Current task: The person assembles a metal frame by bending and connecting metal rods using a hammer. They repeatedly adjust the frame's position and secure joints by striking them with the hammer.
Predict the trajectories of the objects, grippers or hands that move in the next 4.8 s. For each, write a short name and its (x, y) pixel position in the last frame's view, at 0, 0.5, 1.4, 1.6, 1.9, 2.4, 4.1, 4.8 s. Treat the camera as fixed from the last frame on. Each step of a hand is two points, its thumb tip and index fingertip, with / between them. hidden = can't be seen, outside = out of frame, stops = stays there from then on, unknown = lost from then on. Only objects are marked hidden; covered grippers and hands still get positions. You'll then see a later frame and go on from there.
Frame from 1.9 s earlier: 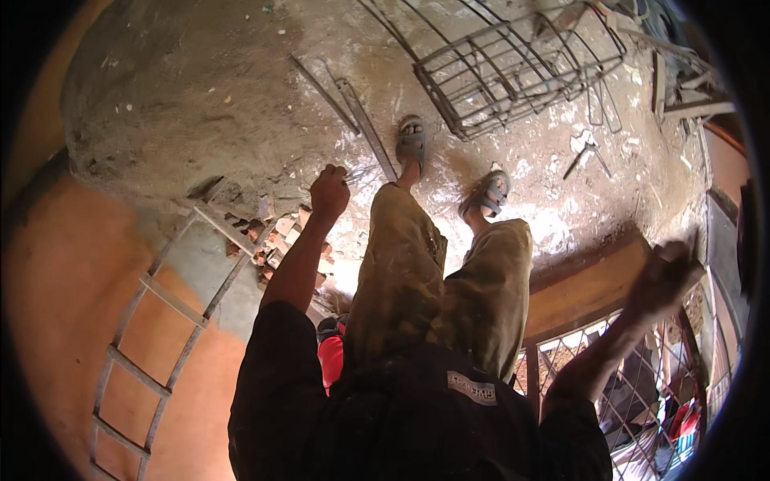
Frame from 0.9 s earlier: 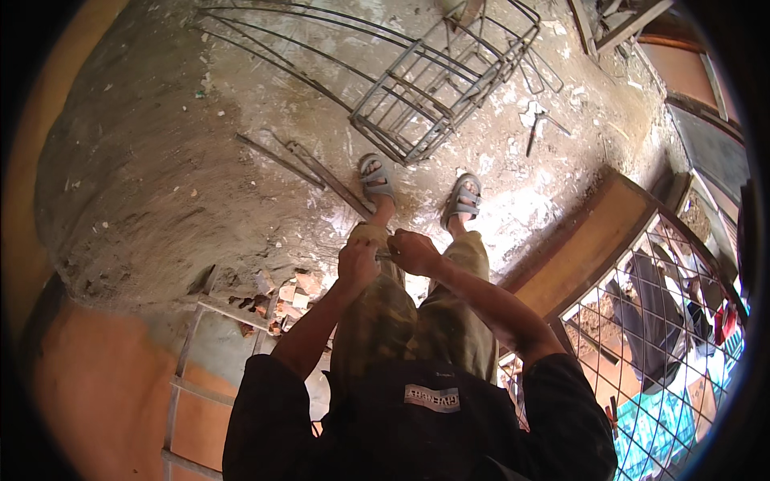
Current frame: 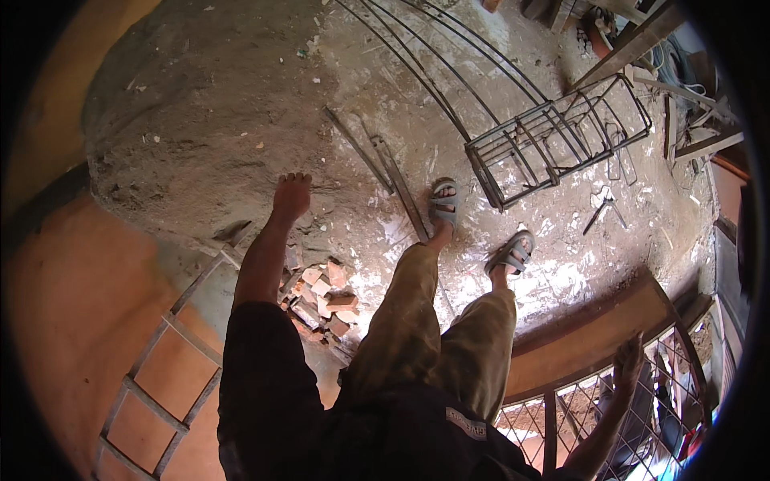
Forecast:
bundle of thin tie wires: (313, 186) (404, 262) (569, 403) (535, 378) hidden hidden (339, 175) hidden
left hand: (305, 198)/(308, 181) (411, 262)/(406, 263) (577, 380)/(571, 398) (529, 342)/(533, 362) (566, 312)/(548, 290) (459, 312)/(454, 316) (349, 180)/(342, 176) (387, 208)/(384, 200)
right hand: (637, 333)/(631, 343) (588, 361)/(584, 360) (576, 431)/(576, 423) (594, 417)/(589, 410) (657, 352)/(656, 347) (708, 258)/(703, 255) (398, 227)/(405, 219) (418, 220)/(426, 208)

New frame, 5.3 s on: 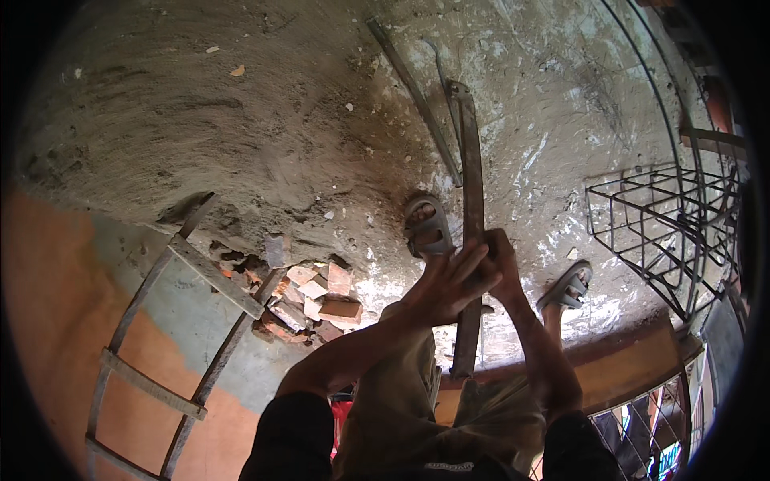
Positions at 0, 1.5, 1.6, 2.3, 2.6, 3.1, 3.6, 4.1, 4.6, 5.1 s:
flat steel rebar bending bar: (473, 222) hidden hidden (178, 368) (212, 249) (193, 113) (227, 123) (236, 97) (266, 61) outside
short steel pipe: (419, 100) (419, 100) (419, 100) (419, 100) (419, 100) (418, 97) (419, 81) (460, 75) (456, 88) (460, 88)
long steel rebar rod: (462, 180) hidden hidden (499, 240) (484, 209) (501, 185) (501, 185) (476, 145) (465, 161) (464, 161)
left hand: (477, 301)/(492, 278) (303, 231)/(311, 217) (329, 230)/(328, 219) (212, 194)/(231, 188) (190, 185)/(204, 177) (227, 156)/(221, 141) (176, 120)/(195, 118) (172, 59)/(206, 58) (210, 16)/(255, 20) outside

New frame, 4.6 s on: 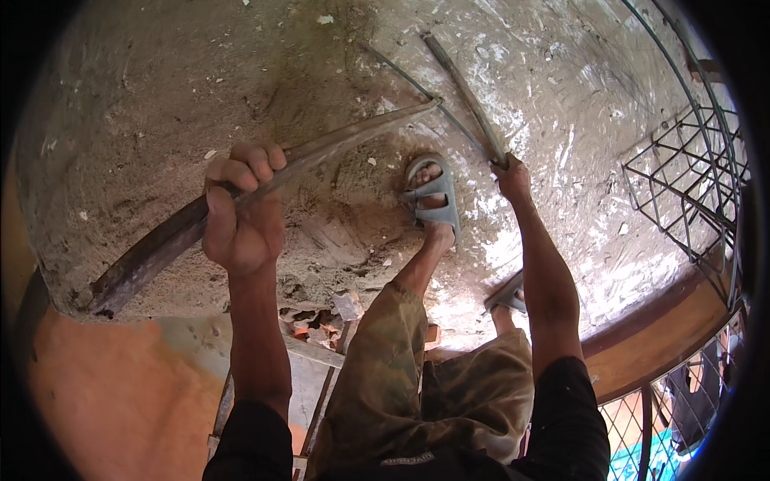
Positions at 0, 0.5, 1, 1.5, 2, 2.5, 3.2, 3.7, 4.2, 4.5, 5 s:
flat steel rebar bending bar: (274, 171) (269, 54) (266, 60) (268, 36) (229, 54) (194, 70) (170, 80) (178, 65) (184, 61) (183, 61) (173, 47)
short steel pipe: (468, 99) (472, 99) (472, 95) (528, 129) outside outside (393, 25) (395, 31) (392, 34) (391, 31) (441, 28)
long steel rebar rod: (499, 166) (498, 167) (495, 168) (520, 171) stops
left hand: (196, 201)/(248, 183) (197, 25)/(215, 33) (211, 27)/(220, 40) outside/(181, 5) (192, 17)/(191, 23) (198, 48)/(190, 46) (161, 66)/(162, 68) (161, 69)/(159, 73) (169, 81)/(159, 77) (163, 76)/(158, 77) (171, 28)/(173, 32)
right hand: (492, 166)/(500, 167) (491, 166)/(499, 167) (489, 168)/(498, 167) (607, 201)/(555, 168) unknown

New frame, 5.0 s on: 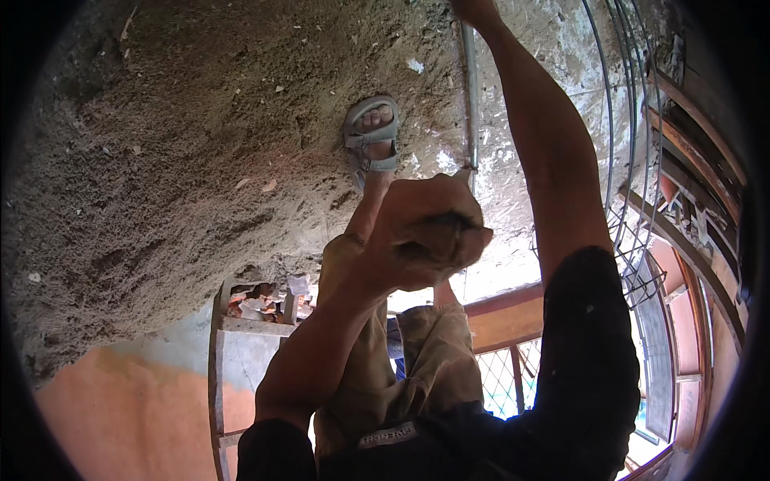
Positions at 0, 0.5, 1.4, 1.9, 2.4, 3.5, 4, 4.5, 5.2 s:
flat steel rebar bending bar: (445, 222) (467, 219) (487, 210) (488, 144) (473, 114) (526, 331) (501, 333) (498, 321) (504, 285)
short steel pipe: (470, 90) (474, 89) (482, 111) (565, 283) (588, 351) (506, 344) (463, 299) (454, 266) (439, 283)
left hand: (487, 241)/(471, 226) (497, 256)/(492, 222) (518, 153)/(505, 171) (606, 62)/(582, 42) (536, 10)/outside (497, 366)/(507, 362) (476, 360)/(481, 360) (470, 373)/(476, 370) (544, 370)/(534, 370)
right hand: outside outside outside (636, 204)/(594, 198) (604, 306)/(568, 303) (513, 329)/(491, 330) (468, 288)/(451, 283) (452, 262)/(446, 263) (461, 252)/(465, 246)

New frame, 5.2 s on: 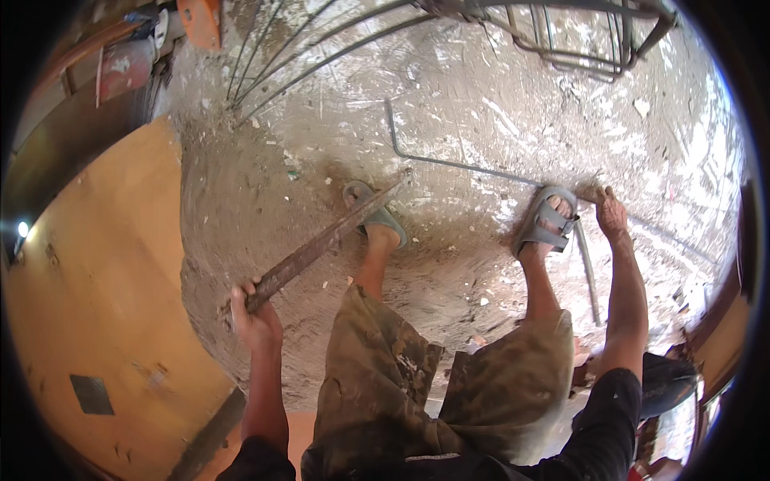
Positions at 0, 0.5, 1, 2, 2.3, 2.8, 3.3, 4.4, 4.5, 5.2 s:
flat steel rebar bending bar: (319, 244) (312, 222) (347, 209) (370, 183) stops
long steel rebar rod: (535, 183) (524, 188) (397, 190) (49, 363) (85, 296) (101, 237) (162, 109) outside outside outside
left hand: (233, 290)/(241, 295) (221, 247)/(227, 249) (276, 243)/(274, 239) (95, 346)/(110, 341) (70, 334)/(82, 332) (94, 247)/(103, 231) (141, 125)/(159, 111) unknown
right hand: (601, 202)/(598, 190) (606, 210)/(604, 192) (601, 220)/(604, 217) unknown

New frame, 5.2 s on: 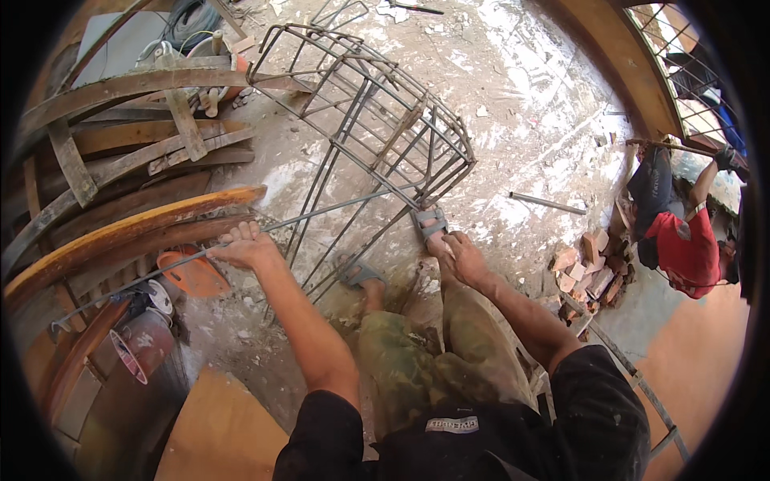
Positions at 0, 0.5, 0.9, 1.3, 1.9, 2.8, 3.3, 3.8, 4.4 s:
long steel rebar rod: (265, 228) (320, 239) (355, 215) (361, 199) (347, 200) (367, 188) (363, 185) (379, 181) hidden
left hand: (204, 255)/(231, 243) (265, 278)/(279, 262) (335, 232)/(328, 230) (325, 224)/(333, 218) (326, 219)/(332, 216) (601, 143)/(584, 152) (569, 166)/(564, 180) (475, 203)/(476, 200) (376, 219)/(382, 208)
right hand: (442, 255)/(443, 241) (481, 245)/(484, 239) (505, 170)/(504, 172) (450, 100)/(435, 80) (441, 82)/(421, 82) (427, 128)/(417, 111) (421, 124)/(407, 108) (407, 125)/(389, 109) (392, 107)/(373, 94)

